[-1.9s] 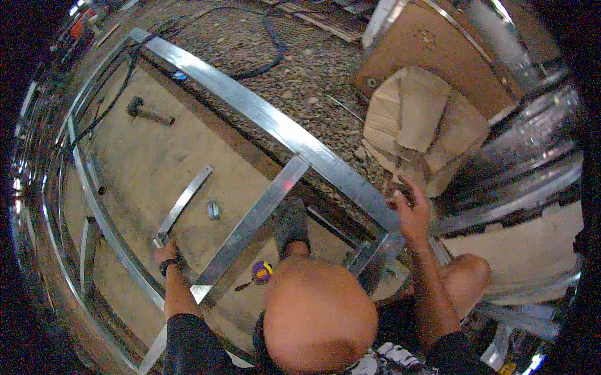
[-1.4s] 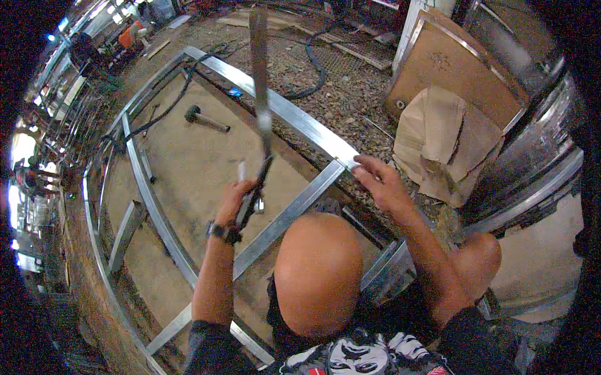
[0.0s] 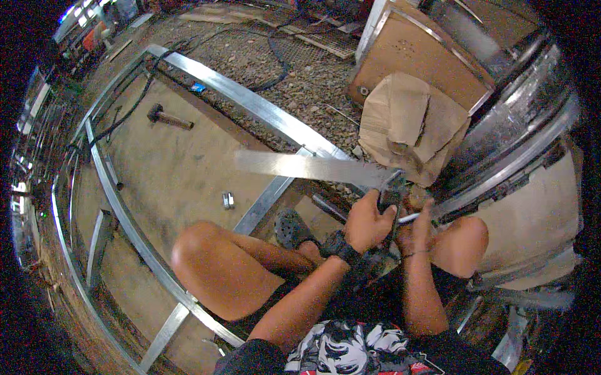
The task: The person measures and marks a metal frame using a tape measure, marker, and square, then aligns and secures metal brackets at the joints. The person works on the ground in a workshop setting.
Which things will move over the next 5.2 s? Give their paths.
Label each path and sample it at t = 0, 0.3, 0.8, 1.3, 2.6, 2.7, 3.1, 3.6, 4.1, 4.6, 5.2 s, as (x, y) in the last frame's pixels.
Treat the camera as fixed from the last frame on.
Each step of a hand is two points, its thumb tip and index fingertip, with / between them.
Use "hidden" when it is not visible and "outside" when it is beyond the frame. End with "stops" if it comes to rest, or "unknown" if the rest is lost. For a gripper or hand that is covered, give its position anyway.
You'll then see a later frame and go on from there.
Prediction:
steel try square with black handle: (343, 172) (342, 190) (360, 180) (354, 163) (350, 161) (349, 161) (349, 160) (360, 166) stops
white marker pen: (408, 218) (410, 195) (398, 144) (382, 135) (379, 133) (378, 133) (378, 134) (399, 176) (380, 171) (340, 157) (357, 166)
left hand: (391, 207)/(380, 201) (353, 202)/(344, 199) (343, 204)/(322, 204) (349, 181)/(335, 184) (346, 178)/(339, 180) (346, 178)/(339, 179) (345, 177)/(337, 179) (344, 176)/(339, 179) stops
right hand: (431, 194)/(410, 191) (414, 169)/(404, 184) (402, 136)/(385, 137) (363, 140)/(366, 135) (359, 137)/(362, 131) (358, 137)/(361, 131) (358, 137)/(361, 131) (402, 160)/(387, 171) (385, 173)/(372, 184) (370, 142)/(340, 141) (369, 150)/(349, 160)

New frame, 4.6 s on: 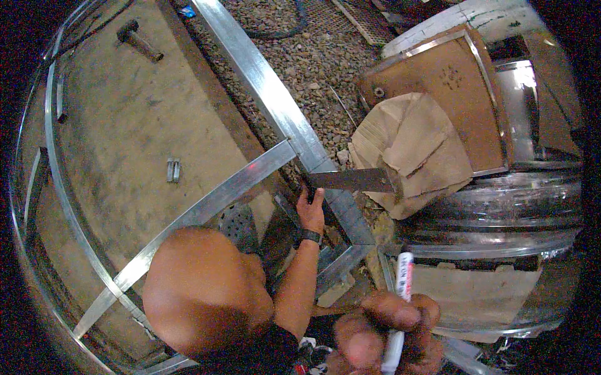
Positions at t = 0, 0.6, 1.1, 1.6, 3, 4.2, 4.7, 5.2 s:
steel try square with black handle: (343, 180) (341, 180) (347, 183) (346, 184) (349, 196) stops
white marker pen: (399, 309) (382, 256) (291, 189) (291, 189) (306, 243) (314, 236) (304, 205) (305, 201)
left hand: (321, 187)/(313, 180) (318, 188)/(310, 183) (322, 196)/(315, 190) (321, 200)/(313, 194) (330, 203)/(316, 196) (315, 211)/(316, 200) (317, 212)/(315, 204) (321, 212)/(317, 204)
right hand: (445, 303)/(421, 307) (407, 243)/(373, 241) (295, 197)/(286, 182) (296, 197)/(290, 181) (310, 259)/(304, 237) (313, 251)/(311, 225) (301, 209)/(298, 195) (304, 211)/(301, 197)

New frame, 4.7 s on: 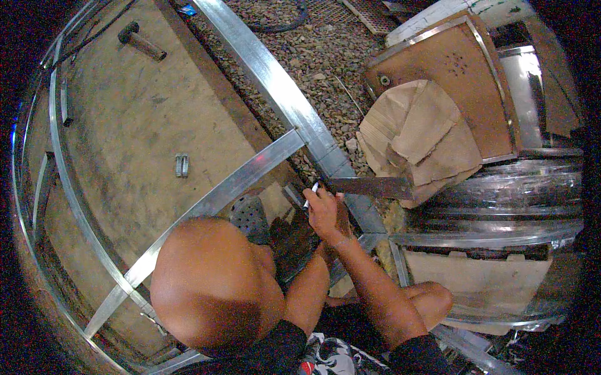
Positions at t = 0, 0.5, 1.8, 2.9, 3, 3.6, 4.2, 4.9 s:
steel try square with black handle: (361, 186) (360, 187) (359, 182) (359, 188) (358, 188) (311, 187) (352, 175) (355, 172)
white marker pen: (311, 195) (313, 192) (317, 190) (341, 252) (342, 253) (417, 241) (400, 170) (378, 168)
left hand: (324, 202)/(322, 194) (329, 202)/(325, 194) (337, 203)/(328, 194) (342, 198)/(324, 191) (341, 198)/(322, 190) (317, 191)/(308, 180) (302, 200)/(313, 186) (310, 160)/(336, 157)
right hand: (308, 200)/(305, 186) (312, 201)/(308, 188) (321, 202)/(315, 184) (333, 265)/(336, 235) (334, 266)/(337, 237) (410, 237)/(417, 225) (376, 175)/(392, 151) (360, 182)/(362, 175)

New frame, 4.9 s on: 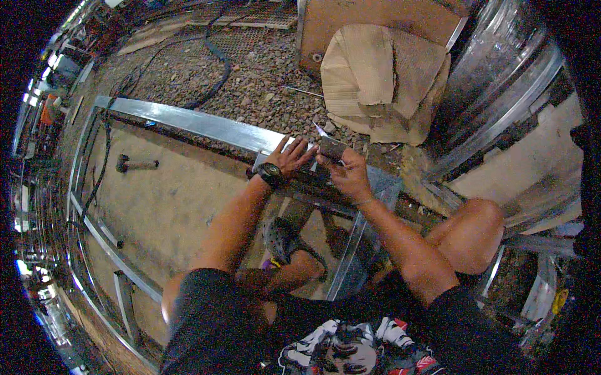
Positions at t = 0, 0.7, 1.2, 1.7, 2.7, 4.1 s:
steel try square with black handle: (326, 153) (330, 154) (322, 152) (328, 154) (302, 200) (326, 157)
white marker pen: (327, 139) (324, 133) (336, 148) (337, 139) (321, 149) hidden
left hand: (296, 166)/(311, 150) (300, 155)/(305, 162) (299, 156)/(306, 158) (300, 154)/(307, 156) (299, 153)/(313, 159) (301, 154)/(306, 159)
right hand: (317, 161)/(319, 154) (317, 155)/(321, 144) (317, 155)/(325, 146) (321, 157)/(327, 146) (324, 189)/(319, 163) (331, 166)/(338, 162)

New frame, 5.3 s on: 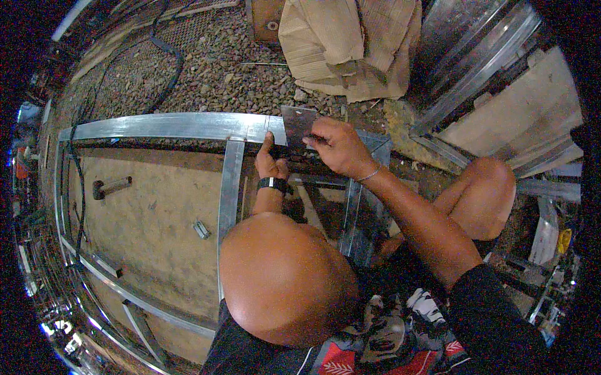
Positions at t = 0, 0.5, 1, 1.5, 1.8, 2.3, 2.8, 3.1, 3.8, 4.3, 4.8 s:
white marker pen: hidden hidden hidden hidden hidden hidden hidden hidden hidden (331, 128) (314, 166)
right hand: (304, 142)/(316, 138) (305, 145)/(314, 139) (309, 143)/(316, 138) (308, 144)/(317, 140) (309, 143)/(318, 139) (308, 144)/(316, 139) (310, 143)/(321, 138) (308, 142)/(318, 138) (307, 143)/(317, 138) (321, 146)/(321, 135) (307, 175)/(306, 171)

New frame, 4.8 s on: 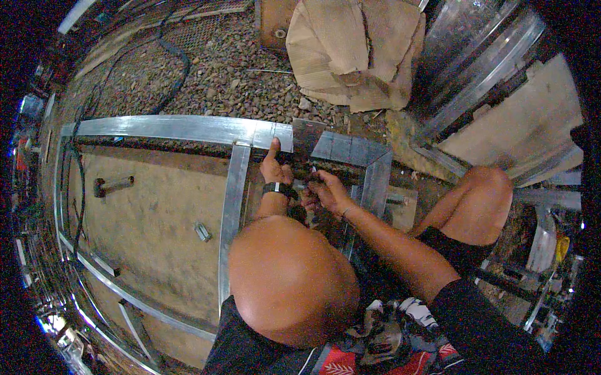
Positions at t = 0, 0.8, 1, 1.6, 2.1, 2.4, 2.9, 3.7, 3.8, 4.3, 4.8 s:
steel try square with black handle: (304, 140) (299, 143) (300, 141) (316, 142) (324, 142) (317, 143) stops
white marker pen: (315, 175) (319, 167) (346, 154) (319, 125) (334, 124) (328, 126) stops
left hand: (275, 143)/(279, 145) (274, 144)/(277, 147) (272, 144)/(276, 146) (285, 147)/(288, 150) stops
right hand: (308, 184)/(306, 180) (320, 174)/(316, 170) (328, 172)/(332, 157) (323, 148)/(323, 134) stops

